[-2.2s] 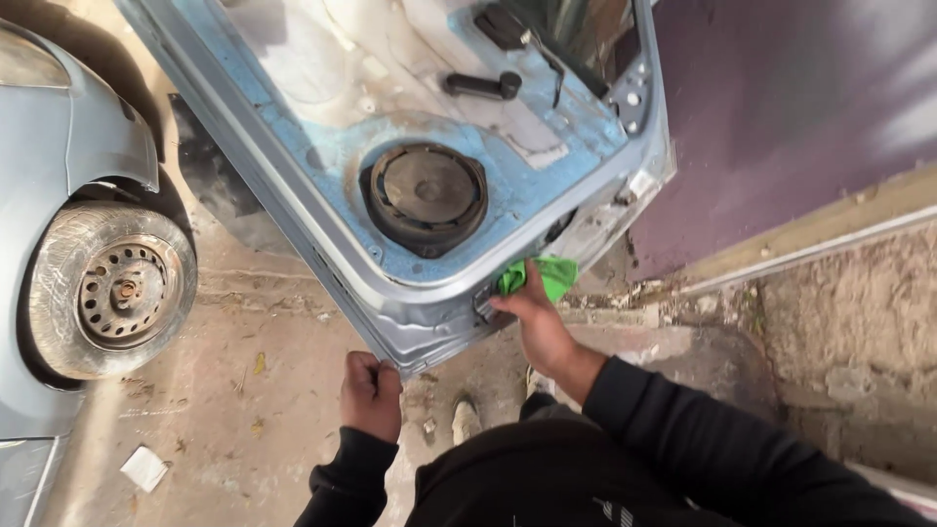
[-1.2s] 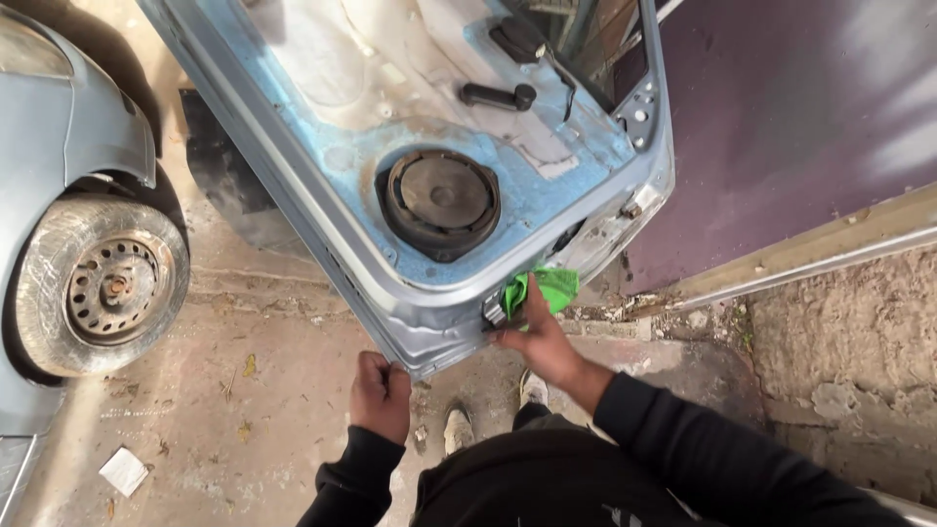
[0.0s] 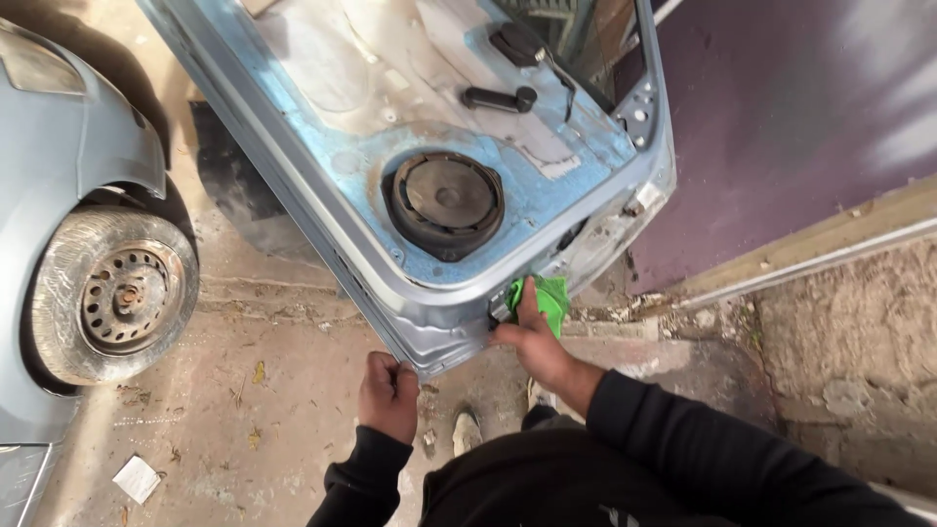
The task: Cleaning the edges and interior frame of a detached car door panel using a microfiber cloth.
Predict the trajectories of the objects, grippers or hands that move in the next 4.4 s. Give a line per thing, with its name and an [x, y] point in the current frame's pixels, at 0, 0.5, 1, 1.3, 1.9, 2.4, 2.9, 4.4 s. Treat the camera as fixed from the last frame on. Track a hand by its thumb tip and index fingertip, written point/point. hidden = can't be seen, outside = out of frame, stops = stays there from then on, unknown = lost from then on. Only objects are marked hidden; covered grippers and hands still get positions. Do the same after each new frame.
green microfiber cloth: [543, 300] [530, 303] [534, 293] [559, 282] [551, 279] [510, 329] [557, 279] [570, 289]
right hand: [499, 340]/[527, 278] [508, 353]/[522, 280] [499, 371]/[519, 288] [555, 308]/[573, 250] [559, 287]/[549, 264] [528, 311]/[521, 291] [569, 281]/[558, 268] [528, 336]/[516, 329]

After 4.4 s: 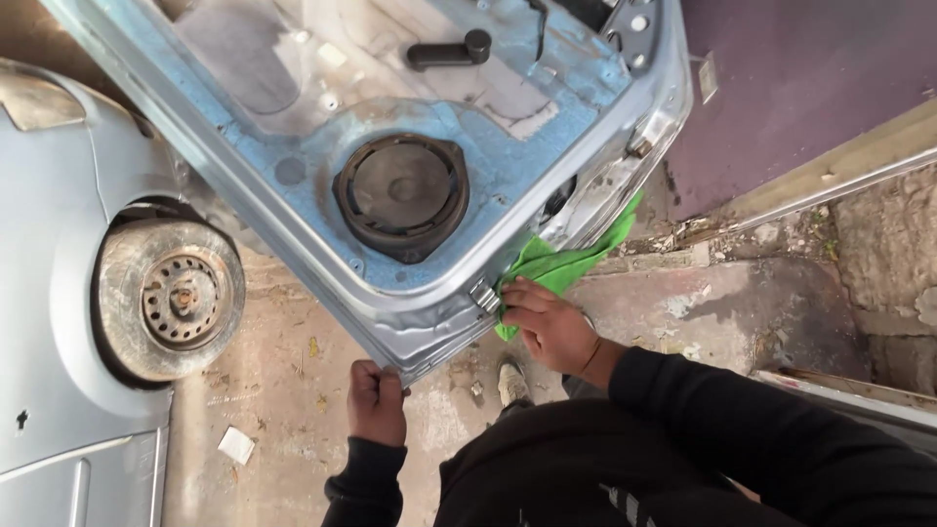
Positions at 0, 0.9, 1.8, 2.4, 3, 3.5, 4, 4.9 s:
green microfiber cloth: [556, 263] [583, 253] [559, 261] [552, 300] [565, 271] [591, 255] [584, 249] [574, 279]
right hand: [515, 321]/[500, 316] [590, 244]/[575, 232] [555, 294]/[527, 267] [572, 268]/[568, 262] [571, 282]/[566, 255] [611, 238]/[599, 232] [591, 256]/[576, 240] [589, 285]/[575, 258]

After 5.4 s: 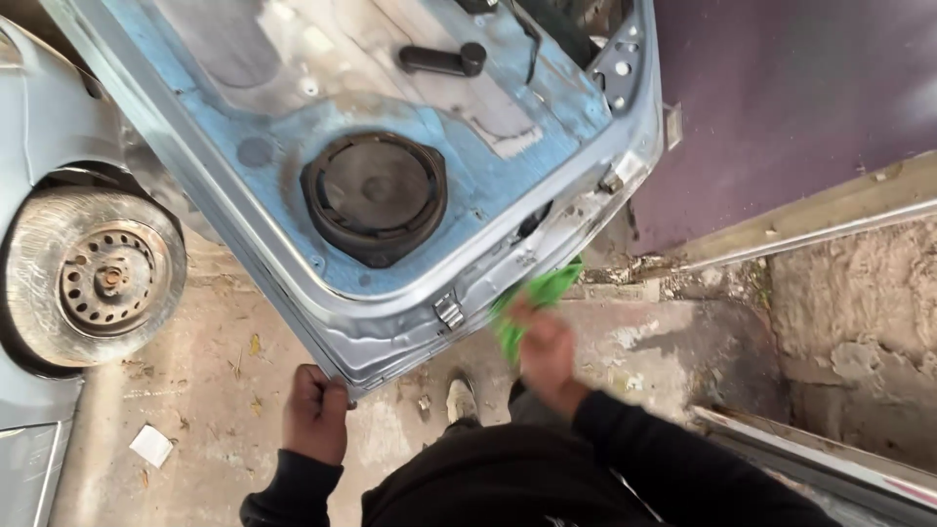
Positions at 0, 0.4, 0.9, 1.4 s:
green microfiber cloth: [533, 297] [545, 294] [510, 319] [556, 297]
right hand: [535, 326]/[520, 305] [591, 270]/[568, 266] [539, 290]/[530, 268] [565, 268]/[565, 237]

